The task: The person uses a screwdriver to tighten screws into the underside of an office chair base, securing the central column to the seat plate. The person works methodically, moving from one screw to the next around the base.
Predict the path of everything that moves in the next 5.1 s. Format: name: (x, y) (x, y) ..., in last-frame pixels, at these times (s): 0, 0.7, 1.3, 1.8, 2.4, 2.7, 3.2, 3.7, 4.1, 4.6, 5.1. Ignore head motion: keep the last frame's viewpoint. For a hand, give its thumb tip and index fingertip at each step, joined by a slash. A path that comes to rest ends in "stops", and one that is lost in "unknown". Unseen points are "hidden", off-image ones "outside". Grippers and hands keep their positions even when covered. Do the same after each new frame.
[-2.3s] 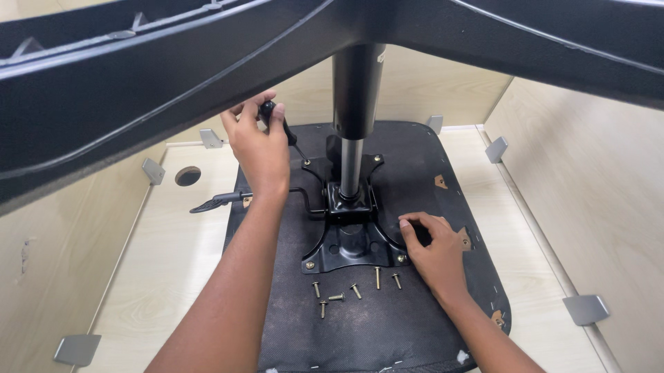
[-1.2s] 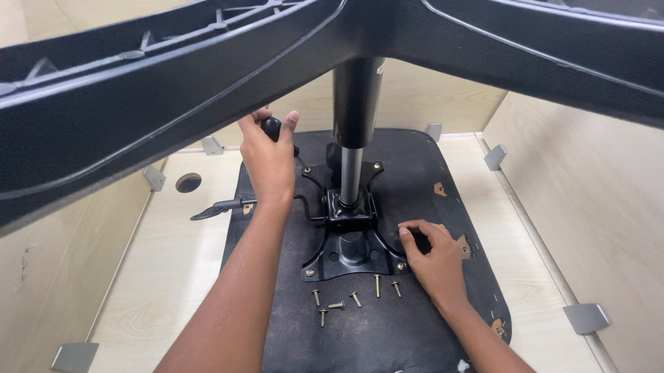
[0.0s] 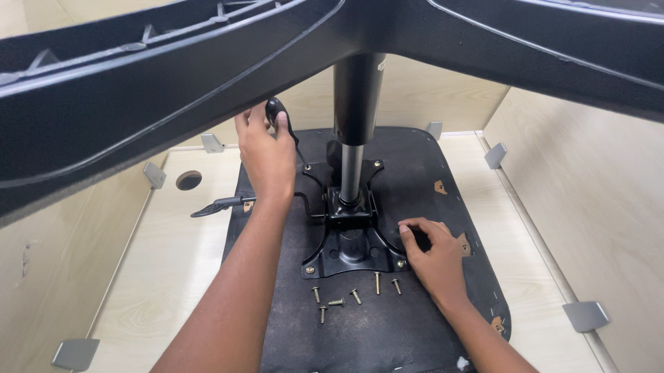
black-handled screwdriver: (280, 118) (279, 126) (288, 127) (289, 121) (290, 117) (289, 116) (291, 114) (291, 115) (292, 116) (306, 109) (298, 112)
left hand: (283, 113)/(267, 97) (284, 115)/(276, 111) (287, 116)/(276, 107) (301, 111)/(283, 97) (295, 112)/(285, 94) (295, 109)/(286, 92) (296, 111)/(284, 95) (303, 110)/(286, 96) (303, 110)/(287, 93) (309, 109)/(308, 85) (309, 107)/(299, 88)

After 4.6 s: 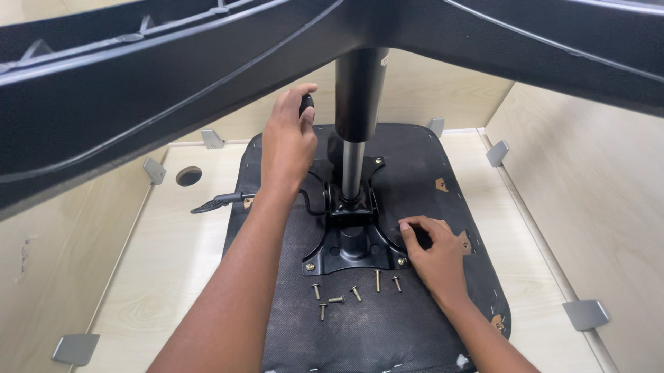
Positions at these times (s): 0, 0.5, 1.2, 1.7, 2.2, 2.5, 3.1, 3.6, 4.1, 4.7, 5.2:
black-handled screwdriver: (307, 107) (299, 110) (304, 105) (304, 113) (299, 123) (277, 119) (314, 229) (381, 204) (351, 201) (333, 199) (303, 204)
short brass screw: (316, 291) (316, 291) (316, 291) (316, 291) (316, 291) (316, 291) (316, 291) (316, 291) (316, 291) (305, 287) (243, 319)
left hand: (310, 107)/(310, 83) (311, 105)/(301, 86) (316, 102)/(304, 85) (312, 104)/(305, 86) (296, 101)/(295, 85) (246, 95)/(245, 98) (260, 213)/(258, 209) (315, 271)/(299, 270) (309, 296)/(294, 296) (303, 291)/(296, 288) (246, 328)/(241, 311)
right hand: (403, 226)/(402, 223) (403, 226)/(403, 223) (403, 225)/(403, 222) (403, 226)/(403, 224) (403, 226)/(403, 222) (408, 222)/(409, 215) (351, 256)/(353, 203) (384, 220)/(382, 216) (360, 223)/(351, 223) (341, 224)/(332, 224) (310, 230)/(304, 224)

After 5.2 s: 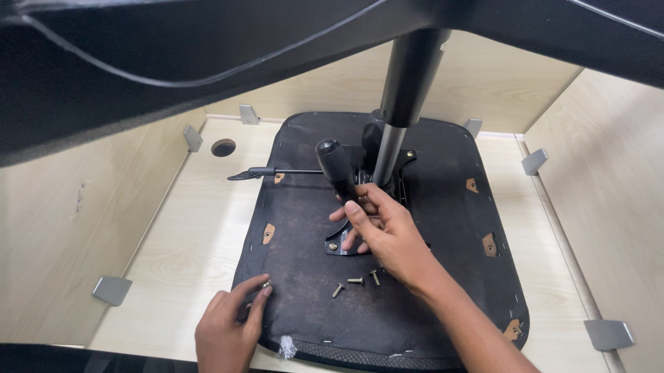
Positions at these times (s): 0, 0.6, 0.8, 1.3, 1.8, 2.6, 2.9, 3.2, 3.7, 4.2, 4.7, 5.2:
black-handled screwdriver: (341, 178) (299, 194) (288, 202) (265, 218) (246, 238) (226, 251) (213, 272) (214, 265) (201, 270) (188, 276) (209, 272) (220, 274)
short brass screw: (266, 285) (247, 306) (249, 309) (245, 309) (246, 309) (245, 308) hidden hidden hidden hidden (237, 313) (237, 313)
left hand: (268, 293)/(264, 277) (246, 315)/(244, 301) (245, 318)/(245, 303) (249, 316)/(243, 302) (248, 315)/(243, 301) (246, 317)/(242, 303) (245, 316)/(241, 299) (248, 318)/(243, 299) (248, 259)/(246, 238) (275, 248)/(278, 207) (275, 245)/(263, 202) (236, 176)/(225, 168)
right hand: (347, 204)/(339, 199) (288, 210)/(286, 193) (275, 220)/(278, 199) (248, 246)/(255, 199) (230, 267)/(236, 228) (216, 286)/(219, 222) (211, 307)/(199, 211) (200, 297)/(185, 227) (193, 289)/(158, 251) (177, 280)/(155, 260) (206, 267)/(177, 243) (217, 271)/(193, 239)

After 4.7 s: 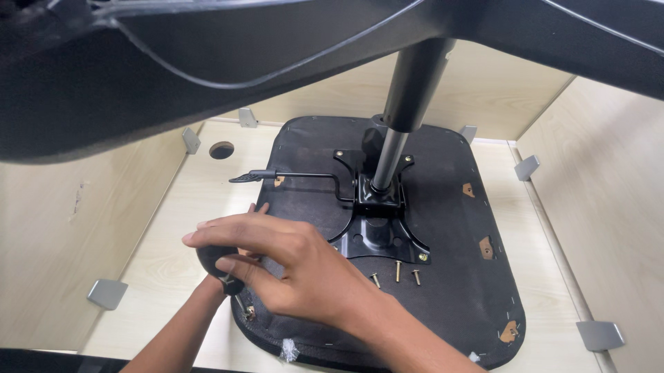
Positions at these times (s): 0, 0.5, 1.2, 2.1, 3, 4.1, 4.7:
black-handled screwdriver: (223, 271) (233, 273) (219, 275) (211, 278) (214, 279) (208, 278) (211, 275)
left hand: (279, 246)/(268, 203) (242, 176)/(231, 168) (260, 203)/(265, 176) (252, 194)/(263, 182) (254, 184)/(266, 175) stops
right hand: (220, 266)/(192, 241) (230, 271)/(207, 238) (208, 280)/(187, 247) (194, 298)/(180, 268) (196, 288)/(175, 265) (205, 279)/(190, 252) (211, 275)/(184, 253)

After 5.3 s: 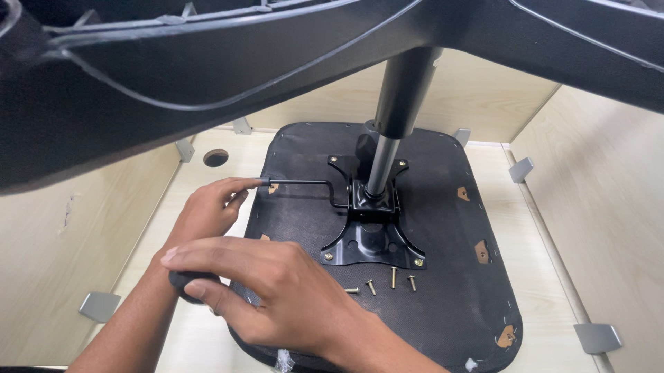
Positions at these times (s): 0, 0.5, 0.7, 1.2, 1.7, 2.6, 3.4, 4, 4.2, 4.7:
right hand: (189, 298)/(176, 267) (192, 305)/(180, 269) (187, 301)/(181, 275) (189, 299)/(174, 277) (188, 299)/(171, 274) (193, 303)/(176, 281) (188, 314)/(188, 275) (183, 318)/(189, 278) (185, 311)/(186, 283) (190, 304)/(179, 279)

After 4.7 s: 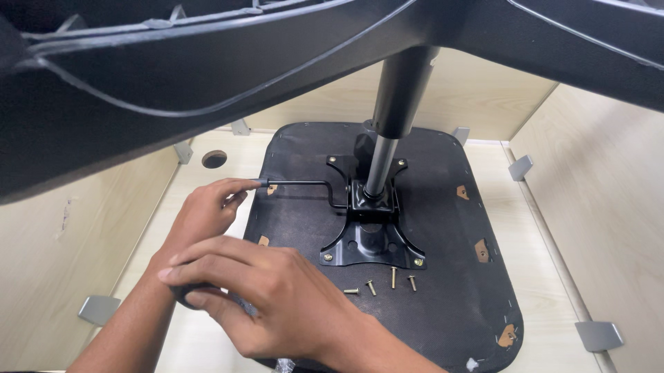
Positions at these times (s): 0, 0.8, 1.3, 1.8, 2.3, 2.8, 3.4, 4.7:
right hand: (188, 306)/(177, 282) (183, 316)/(184, 282) (183, 314)/(178, 288) (192, 297)/(166, 276) (189, 301)/(170, 276) (193, 304)/(172, 273) (203, 300)/(170, 277) (185, 317)/(162, 287)

